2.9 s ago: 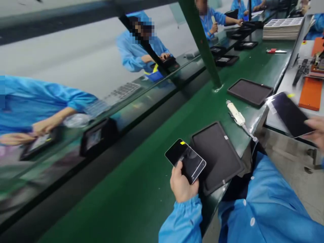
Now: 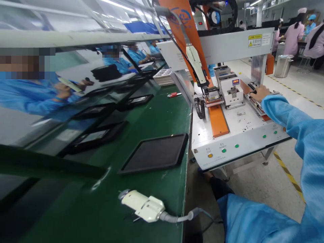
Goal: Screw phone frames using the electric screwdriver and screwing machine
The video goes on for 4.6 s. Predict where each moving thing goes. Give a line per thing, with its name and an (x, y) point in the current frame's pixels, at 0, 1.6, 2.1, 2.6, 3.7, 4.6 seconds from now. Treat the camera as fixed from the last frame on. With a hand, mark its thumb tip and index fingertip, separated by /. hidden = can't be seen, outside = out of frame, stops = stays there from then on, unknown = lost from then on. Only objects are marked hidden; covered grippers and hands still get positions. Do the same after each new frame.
right hand: (251, 93)/(255, 92) (266, 134)/(273, 139) unknown

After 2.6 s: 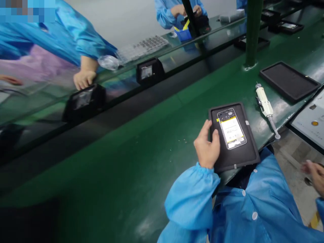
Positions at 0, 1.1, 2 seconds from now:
black foam tray: (234, 136) (232, 139) (229, 142)
phone frame with yellow tab: (231, 128) (226, 128) (222, 135)
left hand: (216, 131)/(213, 121) (220, 128)/(211, 113) (212, 165)/(203, 155)
right hand: (309, 161)/(304, 171) (248, 153)/(249, 168) (246, 172)/(248, 186)

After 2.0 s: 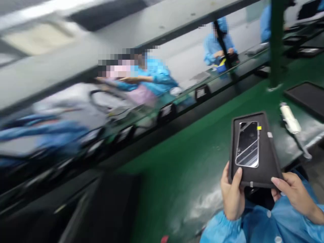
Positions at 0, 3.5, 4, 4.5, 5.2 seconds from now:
black foam tray: hidden hidden hidden (265, 147) (267, 139)
phone frame with yellow tab: hidden hidden hidden (261, 136) (260, 126)
right hand: (270, 179)/(272, 196) (268, 139)/(269, 142) (264, 137)/(267, 139) outside outside

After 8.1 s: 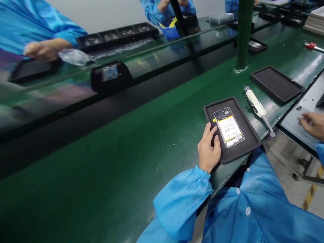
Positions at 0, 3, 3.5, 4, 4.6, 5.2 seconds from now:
white electric screwdriver: (255, 103) (230, 116) (230, 117) (256, 119) (282, 107) (259, 95)
black foam tray: (231, 130) (215, 180) (215, 180) (215, 180) (215, 180) (228, 131)
left hand: (216, 136)/(217, 126) (234, 129)/(231, 97) (234, 134)/(236, 106) (221, 145)/(205, 106) (221, 146)/(221, 135) (217, 145)/(217, 134)

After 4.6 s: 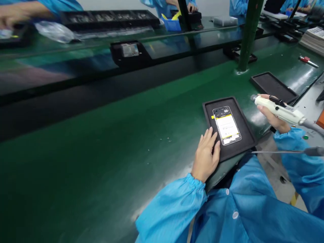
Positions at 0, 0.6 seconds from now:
white electric screwdriver: (278, 110) (258, 98)
right hand: (258, 108)/(259, 98) (248, 113)/(242, 105)

